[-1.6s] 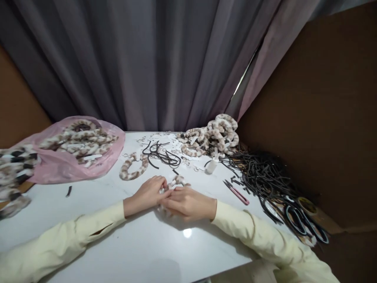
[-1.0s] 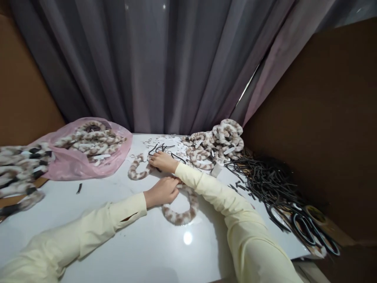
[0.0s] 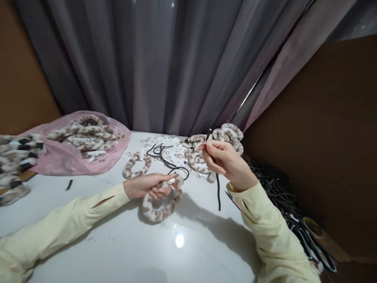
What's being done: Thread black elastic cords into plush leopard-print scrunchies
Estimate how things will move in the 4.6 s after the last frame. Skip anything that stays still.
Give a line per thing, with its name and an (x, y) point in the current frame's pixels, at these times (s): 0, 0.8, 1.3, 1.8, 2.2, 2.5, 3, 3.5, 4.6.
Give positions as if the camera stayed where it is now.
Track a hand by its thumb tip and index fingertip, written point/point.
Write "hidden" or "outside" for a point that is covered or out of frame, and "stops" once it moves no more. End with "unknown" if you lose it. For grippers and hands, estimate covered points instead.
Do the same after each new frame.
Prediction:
plush leopard-print scrunchie: (162, 200) (166, 192) (166, 193) (160, 197) (166, 199) (166, 210) (166, 210) (167, 208) (168, 204)
black elastic cord: (216, 169) (195, 195) (201, 198) (209, 181) (191, 192) (186, 194) (192, 194) (200, 194) (198, 192)
left hand: (177, 176)/(172, 190) (176, 204)/(176, 195) (176, 208)/(177, 200) (178, 186)/(171, 191) (178, 209)/(178, 199) (174, 208)/(178, 203) (178, 190)/(174, 201) (178, 186)/(173, 192) (176, 190)/(173, 193)
right hand: (206, 143)/(198, 149) (181, 196)/(176, 196) (178, 199)/(171, 202) (202, 171)/(196, 169) (179, 184)/(174, 187) (175, 194)/(173, 197) (175, 190)/(174, 196) (180, 185)/(174, 191) (184, 184)/(175, 188)

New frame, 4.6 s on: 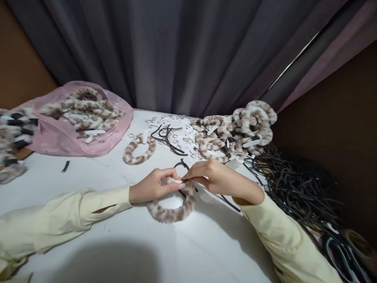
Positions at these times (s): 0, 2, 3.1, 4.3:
plush leopard-print scrunchie: (172, 201) (167, 186) (178, 173) (182, 188)
black elastic cord: (212, 191) (178, 176) (181, 174) (186, 179)
left hand: (183, 185)/(179, 186) (175, 164)/(170, 168) (174, 173)/(180, 175) (175, 185)/(187, 185)
right hand: (193, 178)/(182, 182) (192, 182)/(177, 178) (198, 182)/(192, 188) (192, 169)/(186, 162)

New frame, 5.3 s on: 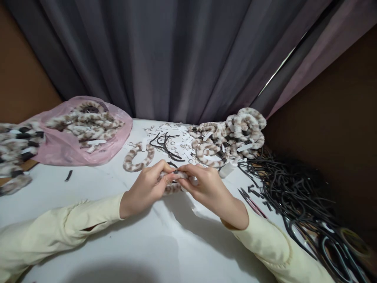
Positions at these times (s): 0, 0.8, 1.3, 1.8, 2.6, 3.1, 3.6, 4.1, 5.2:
plush leopard-print scrunchie: (173, 183) (173, 173) (176, 177) (176, 179) (178, 191) (178, 190) (176, 178) (175, 178) (169, 184)
black elastic cord: (176, 171) (173, 171) (176, 173) (179, 172) (177, 175) (176, 176) (180, 171) (178, 171) (169, 174)
left hand: (175, 173)/(173, 176) (169, 166)/(168, 169) (168, 174)/(171, 183) (175, 170)/(176, 178) (172, 185)/(183, 192) (172, 197)/(182, 195) (170, 182)/(178, 187) (175, 179)/(180, 180) (172, 162)/(165, 169)
right hand: (180, 177)/(176, 175) (172, 177)/(169, 184) (187, 198)/(178, 197) (194, 174)/(188, 179) (178, 179)/(168, 185) (174, 196)/(179, 196) (184, 180)/(178, 187) (182, 176)/(179, 181) (167, 182)/(174, 193)

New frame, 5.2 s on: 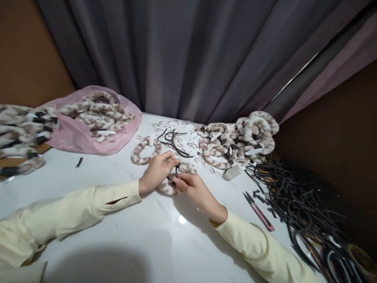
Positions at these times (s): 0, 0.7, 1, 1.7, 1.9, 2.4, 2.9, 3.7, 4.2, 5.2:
plush leopard-print scrunchie: (176, 180) (177, 184) (178, 186) (178, 195) (177, 191) (177, 192) (173, 185) (177, 177) (179, 176) (172, 187)
black elastic cord: (177, 171) (178, 177) (177, 178) (176, 185) (176, 181) (176, 180) (175, 176) (177, 169) (177, 175) (176, 172)
left hand: (180, 159)/(173, 166) (180, 167)/(177, 174) (182, 167)/(176, 176) (185, 172)/(178, 179) (182, 167)/(177, 173) (181, 166)/(176, 173) (177, 160)/(171, 167) (179, 169)/(172, 173) (182, 167)/(175, 172) (179, 163)/(175, 167)
right hand: (174, 178)/(180, 190) (193, 177)/(188, 181) (199, 169)/(190, 170) (190, 165)/(186, 165) (186, 169)/(184, 164) (178, 174)/(179, 173) (180, 176)/(175, 169) (185, 176)/(180, 181) (186, 174)/(187, 183) (190, 182)/(184, 186)

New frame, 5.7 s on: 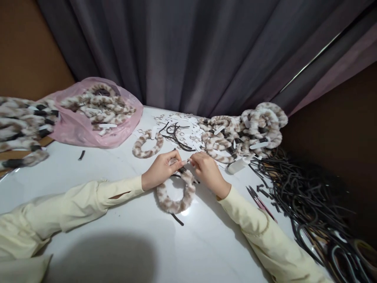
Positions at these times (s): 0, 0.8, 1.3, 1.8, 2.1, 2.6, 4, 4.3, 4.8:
plush leopard-print scrunchie: (176, 191) (177, 191) (177, 190) (175, 177) (177, 173) (177, 172) (177, 172) (179, 174) (182, 176)
black elastic cord: (178, 172) (181, 169) (181, 169) (177, 160) (179, 155) (179, 158) (177, 158) (180, 164) (185, 166)
left hand: (187, 161)/(180, 167) (184, 160)/(177, 166) (185, 162)/(177, 166) (181, 153)/(174, 159) (181, 154)/(175, 159) (182, 155)/(176, 159) (178, 151)/(172, 157) (184, 156)/(176, 160) (187, 172)/(180, 173)
right hand: (196, 164)/(192, 168) (182, 170)/(181, 170) (181, 169)/(181, 171) (180, 173)/(179, 171) (184, 169)/(185, 173) (184, 169)/(185, 173) (182, 172)/(184, 172) (185, 168)/(186, 163) (184, 172)/(179, 169)

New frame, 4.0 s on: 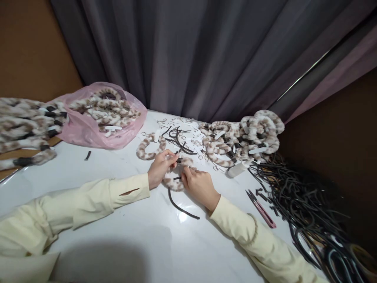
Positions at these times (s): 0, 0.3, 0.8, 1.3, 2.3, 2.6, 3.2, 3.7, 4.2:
plush leopard-print scrunchie: (178, 174) (180, 175) (183, 178) (187, 173) (180, 178) (182, 176) (182, 183) (186, 193) (181, 185)
black elastic cord: (179, 160) (181, 166) (186, 168) (186, 167) (182, 166) (181, 168) (185, 169) (188, 176) (185, 169)
left hand: (181, 154)/(174, 159) (186, 158)/(178, 162) (189, 174)/(182, 174) (186, 165)/(180, 169) (179, 162)/(181, 161) (180, 162)/(185, 160) (184, 164)/(185, 163) (190, 172)/(187, 168) (187, 163)/(183, 161)
right hand: (183, 174)/(185, 174) (186, 170)/(187, 166) (185, 175)/(180, 172) (186, 171)/(183, 158) (178, 172)/(177, 182) (186, 181)/(181, 182) (193, 166)/(189, 170) (186, 167)/(186, 175) (187, 173)/(188, 167)

